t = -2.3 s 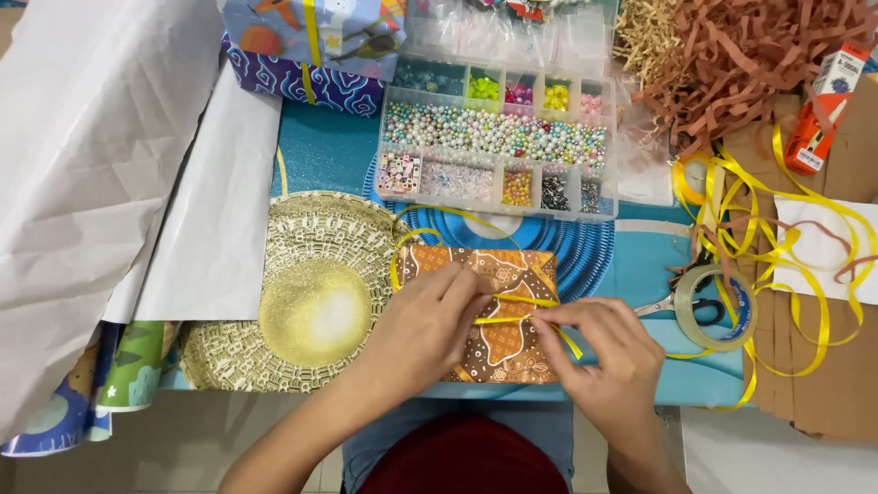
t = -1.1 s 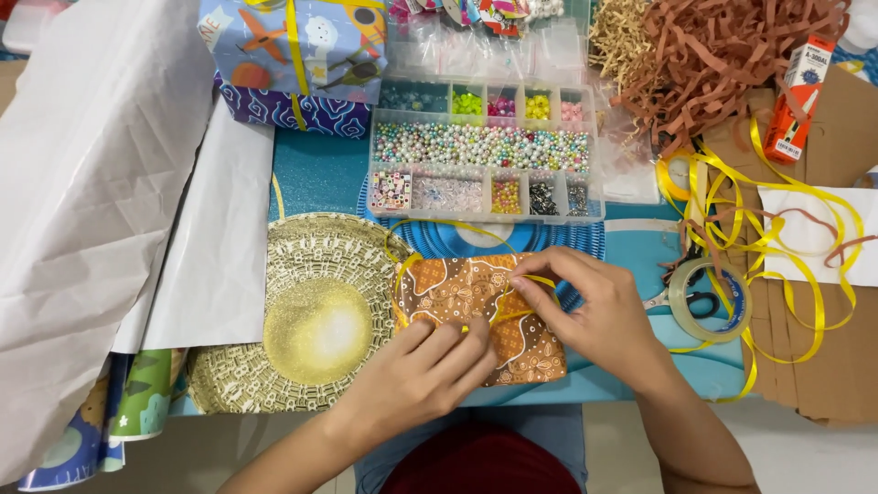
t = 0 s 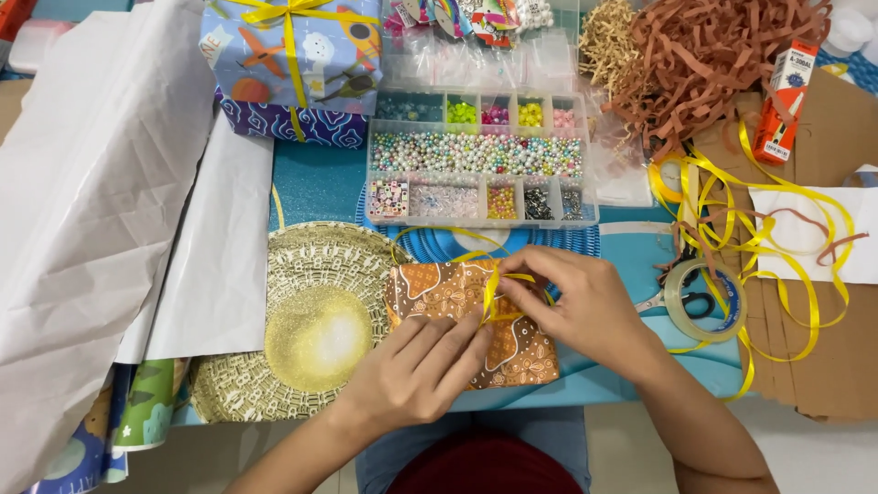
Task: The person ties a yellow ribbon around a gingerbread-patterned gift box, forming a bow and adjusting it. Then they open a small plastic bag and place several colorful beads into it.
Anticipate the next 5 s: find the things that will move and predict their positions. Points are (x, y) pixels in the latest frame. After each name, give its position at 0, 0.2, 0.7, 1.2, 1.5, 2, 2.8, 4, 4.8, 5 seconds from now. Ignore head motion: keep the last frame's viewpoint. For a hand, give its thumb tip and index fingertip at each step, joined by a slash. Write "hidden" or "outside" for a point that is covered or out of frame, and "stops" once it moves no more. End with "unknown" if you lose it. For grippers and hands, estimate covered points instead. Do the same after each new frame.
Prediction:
yellow ribbon: (491, 298) (494, 292) (499, 311) (503, 307) (503, 318) (473, 325) stops
left hand: (484, 348)/(487, 331) (491, 341)/(488, 336) (462, 327)/(471, 330) (477, 325)/(475, 321) (475, 321)/(476, 311) (464, 293)/(461, 300) (448, 308)/(467, 308) (484, 341)/(468, 315) stops
right hand: (503, 283)/(503, 282) (481, 281)/(487, 279) (520, 289)/(462, 284) (508, 299)/(512, 301) (581, 323)/(571, 320) (497, 452)/(513, 449) (469, 450)/(485, 454) outside (610, 461)/(608, 421) (493, 403)/(511, 368)

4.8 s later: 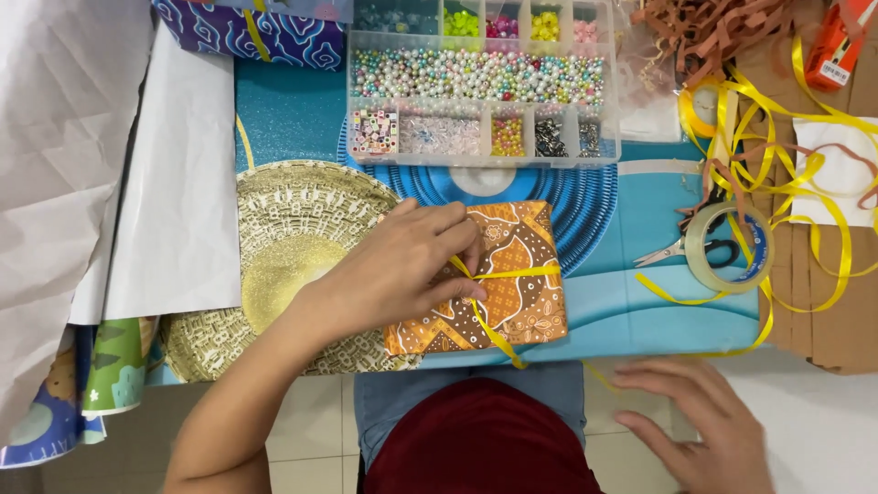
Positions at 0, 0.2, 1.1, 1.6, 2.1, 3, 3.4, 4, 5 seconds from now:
left hand: (490, 297)/(467, 271) (486, 299)/(467, 271) (485, 294)/(467, 270) (485, 298)/(467, 271) (485, 298)/(465, 271) (490, 296)/(468, 269) (490, 296)/(469, 270) (491, 293)/(471, 269) (478, 279)/(472, 276)
right hand: (616, 418)/(617, 378) (495, 363)/(515, 325) (526, 374)/(478, 357) (536, 381)/(531, 371) (556, 357)/(540, 357) (509, 350)/(463, 375) (527, 379)/(514, 403) (471, 376)/(481, 379) (493, 362)/(478, 367)

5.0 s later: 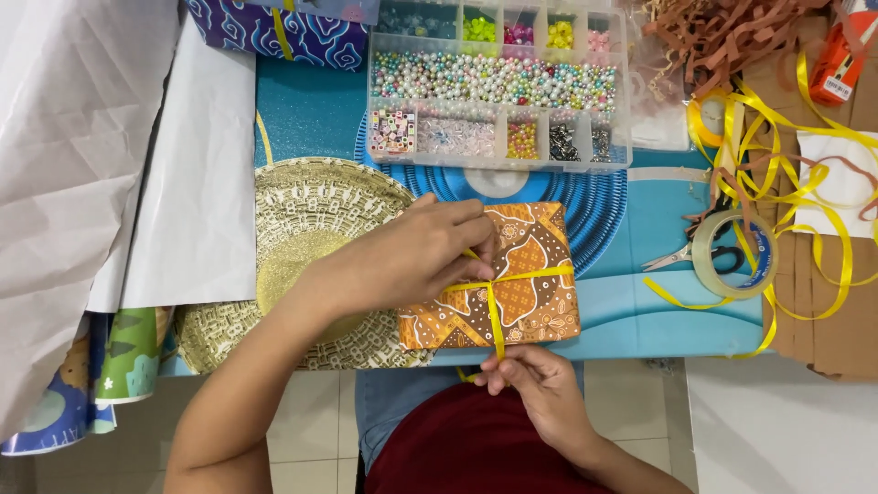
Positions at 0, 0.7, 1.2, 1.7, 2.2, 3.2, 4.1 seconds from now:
orange-brown patterned gift box: (488, 277) (491, 275) (488, 275) (463, 274) (493, 313) (533, 309) (526, 306)
yellow ribbon: (491, 283) (492, 278) (489, 279) (446, 281) (464, 302) (535, 332) (527, 297)
left hand: (492, 277)/(486, 274) (482, 234)/(481, 243) (483, 245)/(481, 241) (437, 240)/(438, 252) (470, 264)/(462, 281) (563, 271)/(546, 279) (550, 294)/(544, 291)
right hand: (502, 362)/(486, 366) (492, 372)/(496, 380) (484, 364)/(486, 368) (496, 342)/(510, 320) (540, 290)/(546, 278) (596, 281)/(595, 281) (559, 291)/(558, 276)

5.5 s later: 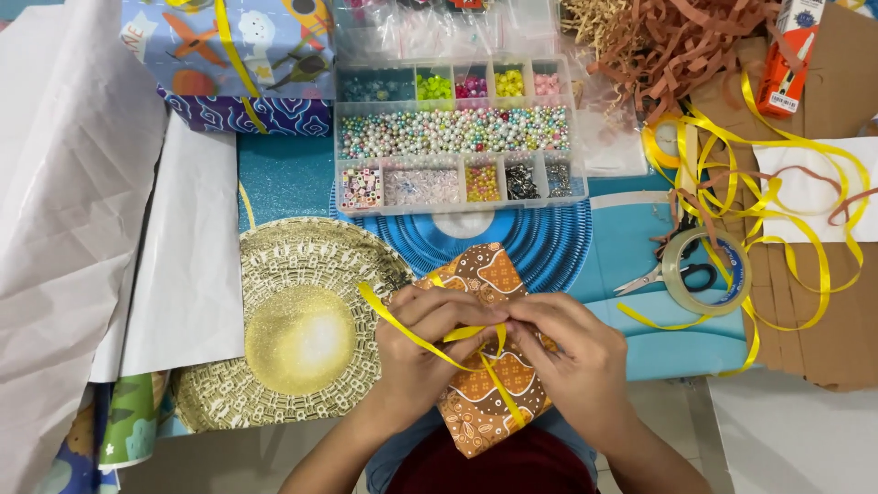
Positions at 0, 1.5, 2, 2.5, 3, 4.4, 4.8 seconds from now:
yellow ribbon: (477, 339) (482, 350) (488, 348) (482, 356) (482, 349) (472, 343) (472, 338)
left hand: (503, 324)/(491, 318) (484, 366)/(486, 363) (488, 338)/(480, 343) (473, 328)/(461, 351) (486, 361)/(479, 347) (469, 311)/(469, 314) (446, 296)/(443, 301)
right hand: (511, 322)/(503, 309) (500, 335)/(500, 323) (497, 338)/(505, 335) (494, 345)/(505, 341) (501, 342)/(505, 341) (479, 378)/(484, 377) (491, 372)/(485, 373)

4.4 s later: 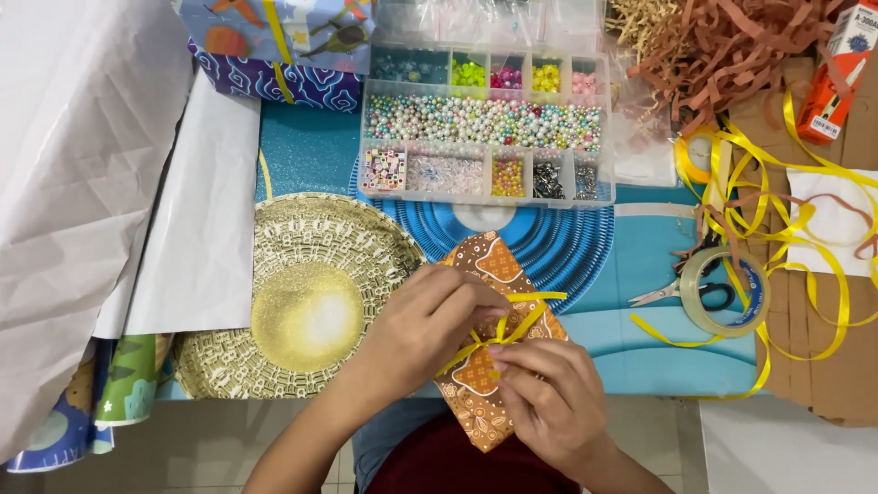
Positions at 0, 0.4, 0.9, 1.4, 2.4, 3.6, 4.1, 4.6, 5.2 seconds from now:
left hand: (496, 306)/(496, 309) (473, 288)/(467, 293) (461, 290)/(456, 302) (477, 291)/(468, 304) (480, 277)/(479, 300) (519, 204)/(508, 213) (493, 380)/(465, 355) (496, 349)/(494, 354) (490, 359)/(480, 368)
right hand: (495, 374)/(501, 374) (507, 370)/(501, 370) (506, 372)/(502, 361) (494, 383)/(484, 379) (504, 401)/(486, 386) (490, 381)/(486, 384) (517, 373)/(526, 361) (516, 380)/(525, 366) (517, 404)/(518, 343)

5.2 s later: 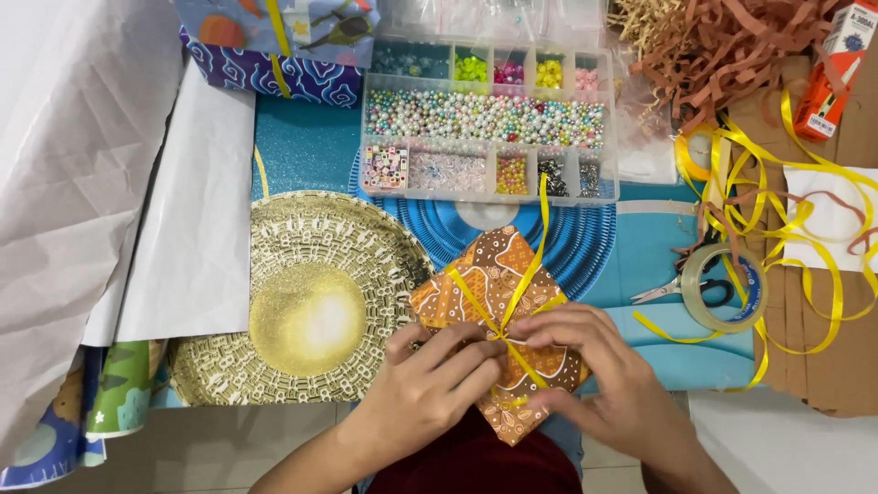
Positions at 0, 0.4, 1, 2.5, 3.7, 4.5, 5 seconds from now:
left hand: (499, 359)/(489, 369) (497, 363)/(495, 367) (502, 364)/(494, 374) (502, 356)/(488, 371) (463, 347)/(480, 358) (451, 316)/(451, 309) (485, 362)/(472, 374)
right hand: (526, 405)/(526, 342) (536, 293)/(523, 289) (528, 281)/(523, 285) (511, 292)/(502, 275) (550, 333)/(523, 342) (538, 345)/(525, 350) (542, 339)/(526, 350)

